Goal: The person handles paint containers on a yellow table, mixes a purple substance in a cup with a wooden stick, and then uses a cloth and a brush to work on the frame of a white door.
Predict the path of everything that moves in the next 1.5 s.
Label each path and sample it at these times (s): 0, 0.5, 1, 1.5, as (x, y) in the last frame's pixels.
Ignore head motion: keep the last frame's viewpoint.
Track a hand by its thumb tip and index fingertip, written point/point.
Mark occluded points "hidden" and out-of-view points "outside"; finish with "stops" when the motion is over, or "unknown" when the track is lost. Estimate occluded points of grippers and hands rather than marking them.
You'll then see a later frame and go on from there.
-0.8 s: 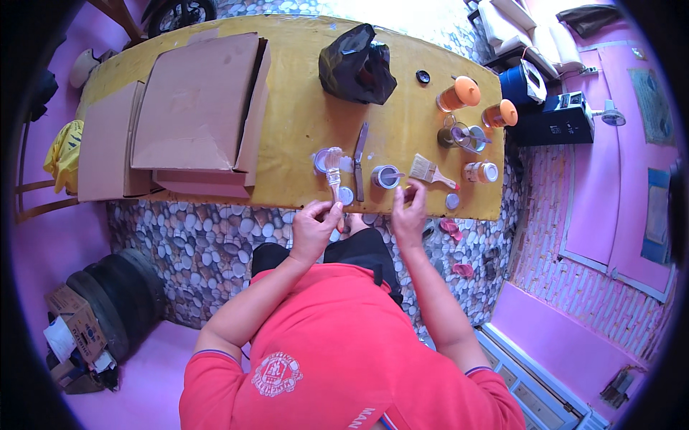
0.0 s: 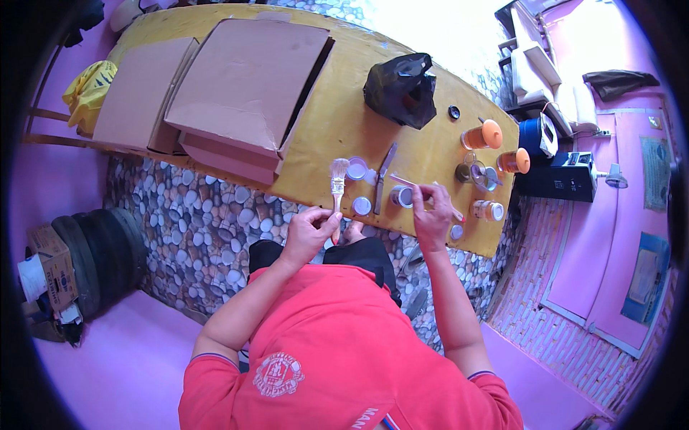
thin wooden stirring stick: (406, 181) (369, 166) stops
right hand: (416, 189)/(421, 191) (371, 172)/(376, 171) (368, 168)/(372, 167) (370, 167)/(373, 165)

